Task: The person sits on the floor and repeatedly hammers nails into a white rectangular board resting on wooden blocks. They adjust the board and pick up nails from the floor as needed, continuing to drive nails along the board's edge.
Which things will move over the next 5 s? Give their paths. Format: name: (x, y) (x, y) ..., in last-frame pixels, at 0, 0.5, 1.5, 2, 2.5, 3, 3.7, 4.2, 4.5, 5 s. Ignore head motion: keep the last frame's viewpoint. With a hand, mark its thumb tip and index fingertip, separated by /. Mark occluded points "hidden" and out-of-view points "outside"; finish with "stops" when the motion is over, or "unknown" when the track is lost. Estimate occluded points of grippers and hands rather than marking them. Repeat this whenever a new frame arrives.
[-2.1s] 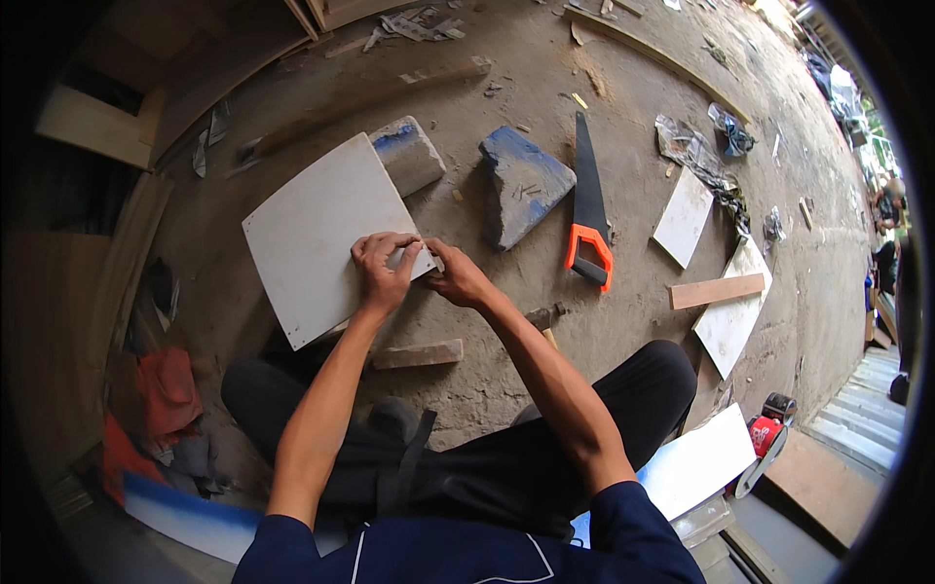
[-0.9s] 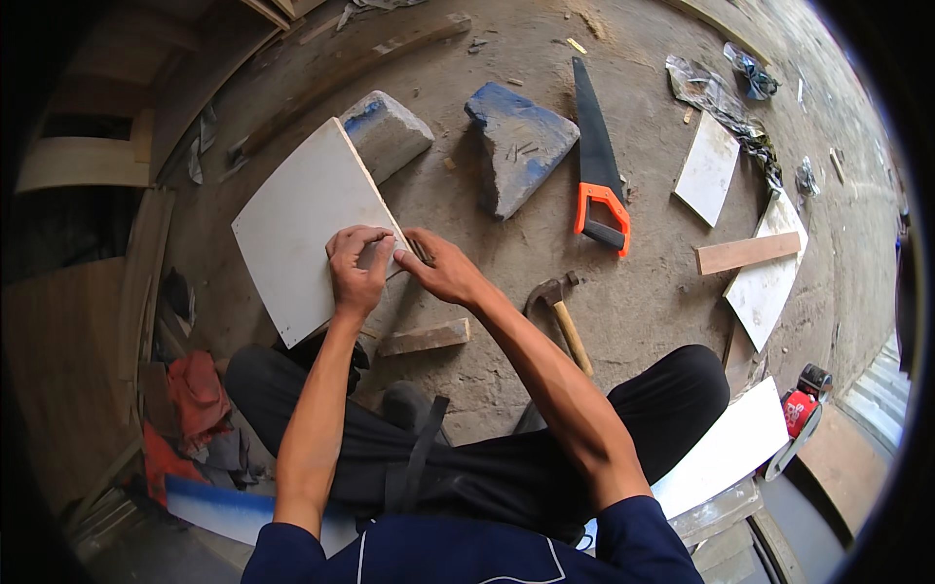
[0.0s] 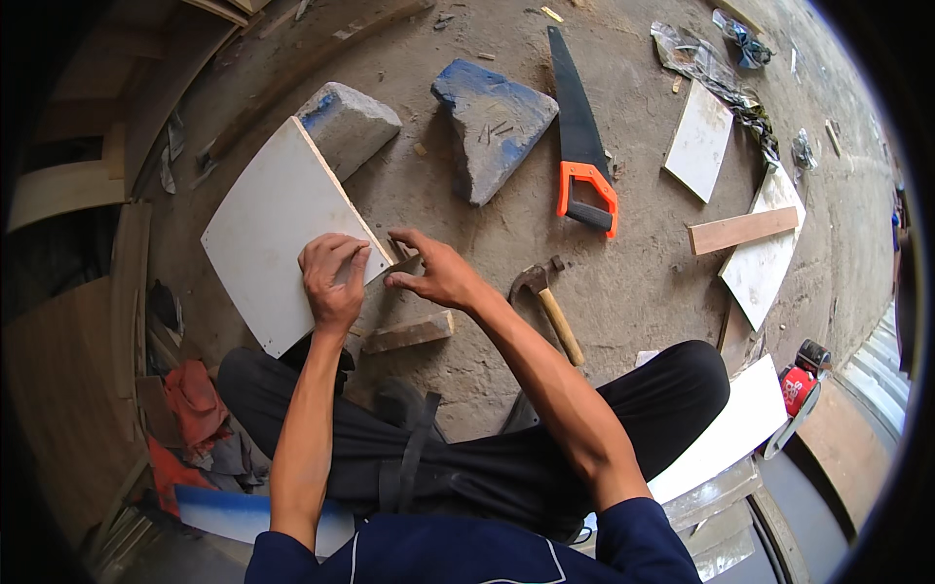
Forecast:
claw hammer with wooden handle: (551, 307) (551, 307) (548, 295) (547, 288) (497, 277) (480, 291) (477, 293) (470, 299) stops
left hand: (365, 250)/(362, 244) (361, 252)/(359, 247) (369, 249)/(368, 244) (375, 246)/(374, 242) (378, 241)/(377, 237) (378, 240)/(376, 235) (379, 240)/(377, 235) (380, 238)/(377, 234) (373, 238)/(370, 234) (371, 236)/(367, 231)
right hand: (387, 283)/(392, 233) (390, 277)/(394, 238) (528, 298)/(560, 298) (542, 287)/(551, 284) (494, 256)/(508, 251) (477, 271)/(489, 269) (473, 275)/(486, 268) (466, 280)/(481, 272) (462, 283)/(481, 272) (458, 285)/(479, 271)

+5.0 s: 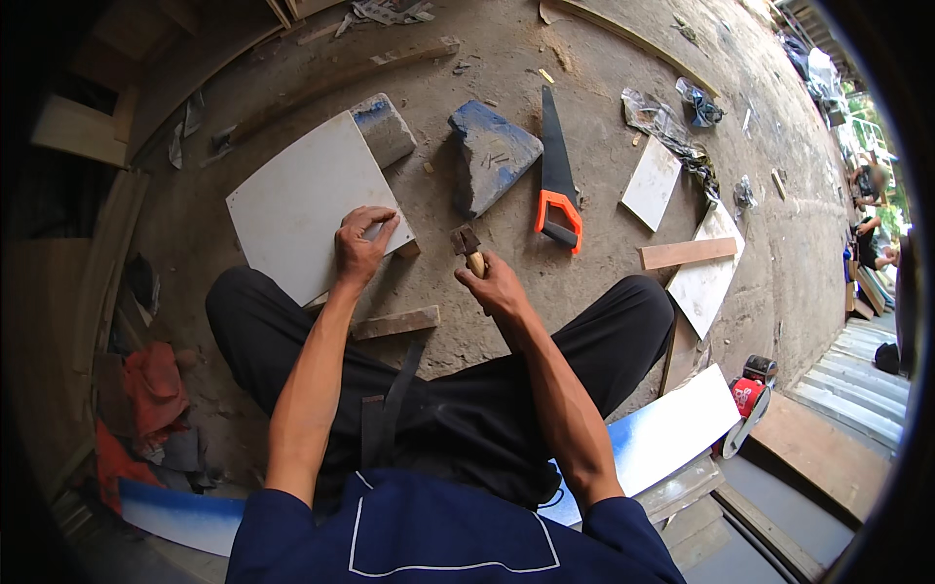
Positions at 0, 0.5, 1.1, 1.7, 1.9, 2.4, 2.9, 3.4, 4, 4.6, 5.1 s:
claw hammer with wooden handle: (479, 270) (475, 267) (472, 277) (470, 275) (469, 275) (473, 263) (442, 242) (449, 239) (448, 239) (444, 238) (451, 231)
right hand: (457, 271)/(471, 266) (454, 269)/(470, 265) (449, 266)/(465, 270) (445, 268)/(460, 268) (444, 269)/(460, 271) (448, 256)/(455, 256) (414, 237)/(426, 231) (423, 241)/(434, 231) stops

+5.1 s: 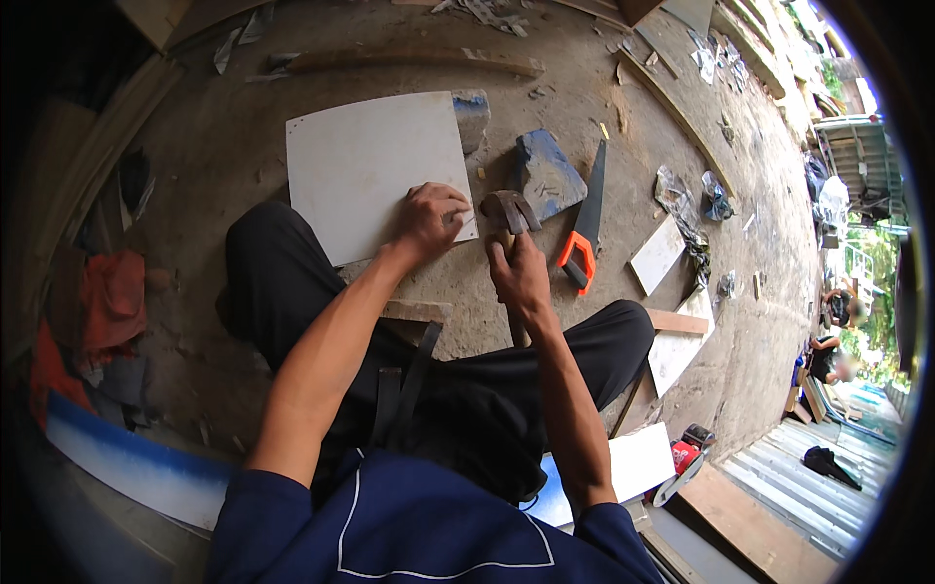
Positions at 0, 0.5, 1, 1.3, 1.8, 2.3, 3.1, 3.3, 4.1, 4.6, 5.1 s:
claw hammer with wooden handle: (513, 245) (505, 249) (516, 251) (515, 249) (510, 253) (501, 259) (498, 257) (505, 248) (497, 261) (500, 250) (493, 250)
left hand: (462, 213)/(465, 208) (454, 204)/(459, 191) stops

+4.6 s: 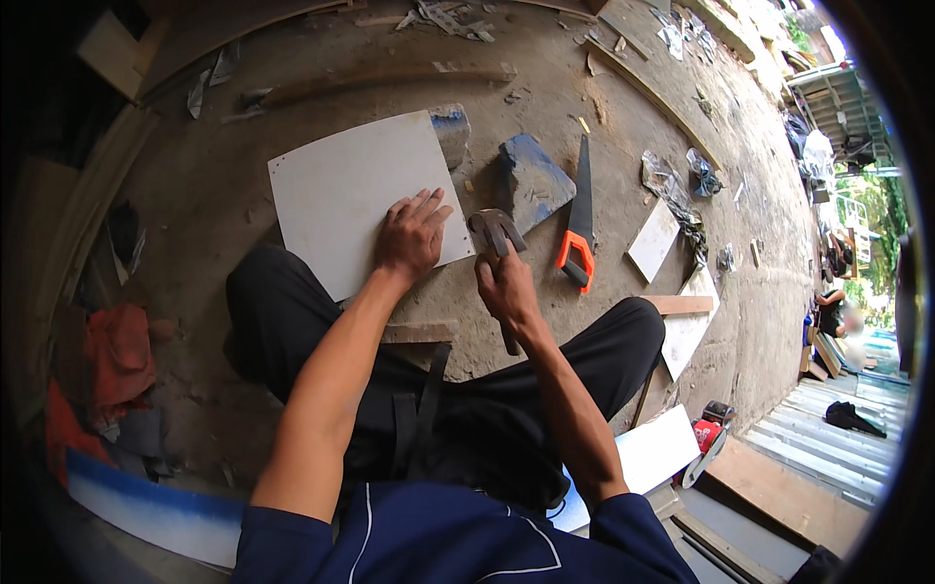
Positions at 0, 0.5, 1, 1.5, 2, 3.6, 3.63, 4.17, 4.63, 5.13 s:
claw hammer with wooden handle: (500, 261) (495, 263) (514, 261) (548, 264) (529, 315) (533, 295) (533, 294) (523, 296) (523, 296) (529, 302)
small metal nail: hidden hidden hidden hidden hidden (532, 275) (529, 273) (439, 248) stops
right hand: (483, 262)/(488, 246) (478, 268)/(485, 251) (487, 263)/(499, 252) (518, 275)/(525, 272) (502, 307)/(502, 306) (519, 304)/(521, 296) (519, 304)/(521, 295) (516, 304)/(515, 296) (511, 302)/(513, 294) (515, 304)/(516, 302)

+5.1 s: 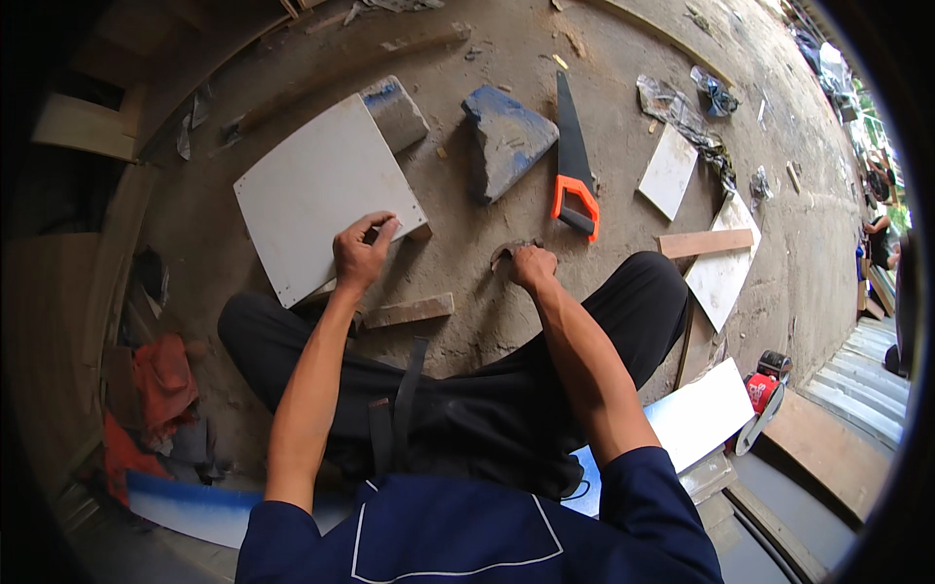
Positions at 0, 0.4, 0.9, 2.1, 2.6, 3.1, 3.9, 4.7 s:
claw hammer with wooden handle: (526, 263) (524, 273) (524, 273) (524, 273) (524, 273) (524, 273) (530, 284) (525, 282)
right hand: (519, 267)/(522, 265) (460, 253)/(466, 227) (414, 207)/(400, 206) (420, 188)/(412, 192) (417, 183)/(408, 198) (411, 238)/(420, 194) (534, 269)/(539, 270) (514, 284)/(533, 280)

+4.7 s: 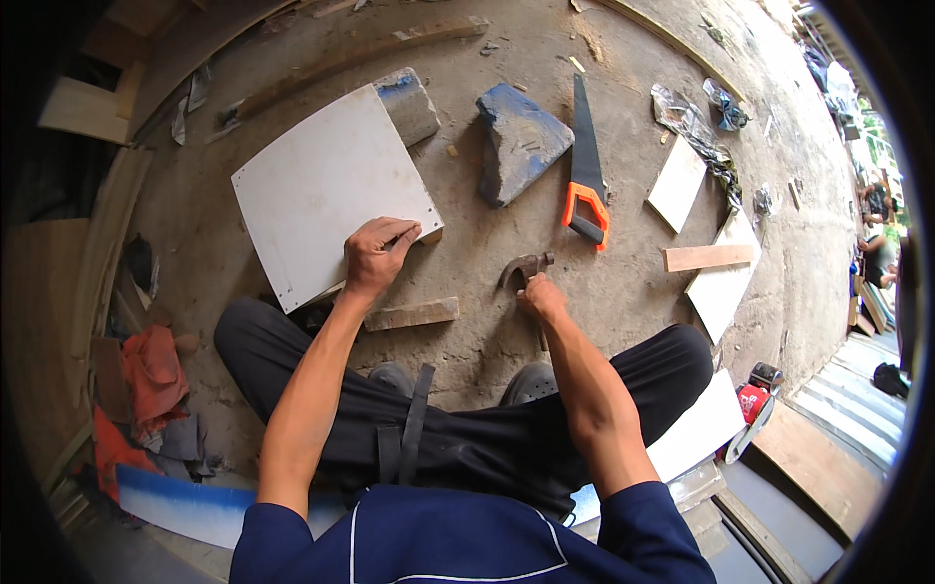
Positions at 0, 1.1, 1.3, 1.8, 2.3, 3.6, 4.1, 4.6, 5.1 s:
claw hammer with wooden handle: (532, 288) (534, 284) (531, 283) (533, 272) (530, 257) (499, 262) (447, 261) stops
right hand: (519, 289)/(538, 285) (529, 293)/(533, 292) (527, 289)/(528, 291) (532, 274)/(535, 279) (521, 257)/(530, 273) (478, 251)/(485, 249) (439, 255)/(453, 236) (436, 257)/(452, 234) (444, 257)/(460, 238)

